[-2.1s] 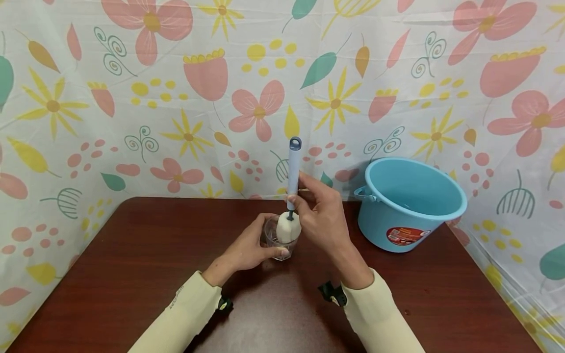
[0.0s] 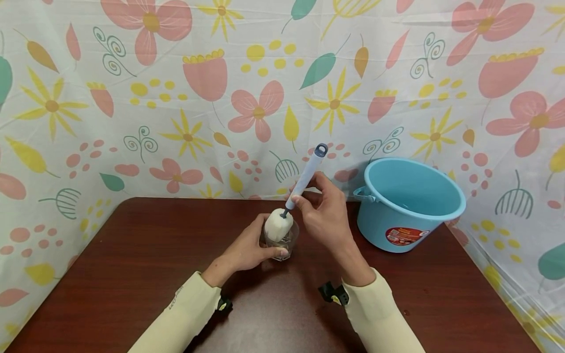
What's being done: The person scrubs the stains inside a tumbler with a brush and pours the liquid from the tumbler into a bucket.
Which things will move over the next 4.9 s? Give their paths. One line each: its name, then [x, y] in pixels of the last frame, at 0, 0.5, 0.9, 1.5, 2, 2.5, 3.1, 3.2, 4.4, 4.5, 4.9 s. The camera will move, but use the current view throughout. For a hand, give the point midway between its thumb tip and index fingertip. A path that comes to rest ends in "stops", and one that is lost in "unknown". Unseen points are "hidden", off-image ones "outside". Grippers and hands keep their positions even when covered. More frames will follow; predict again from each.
sponge brush with light blue handle: [298, 191] [292, 192] [290, 192] [286, 190] [286, 190] [290, 191] [294, 190] [295, 190] [297, 190] stops
right hand: [303, 188] [300, 192] [296, 193] [291, 193] [292, 184] [294, 183] [299, 184] [299, 184] [303, 184] stops

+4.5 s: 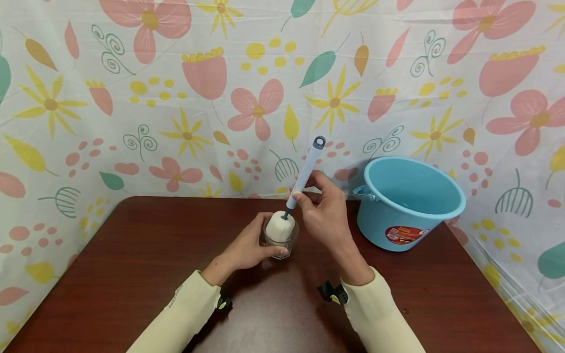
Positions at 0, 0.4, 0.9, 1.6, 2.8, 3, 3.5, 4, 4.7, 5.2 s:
right hand: [304, 184] [305, 185] [303, 186] [298, 189] [293, 188] [292, 188] [292, 188] [296, 186] [300, 185] [303, 184]

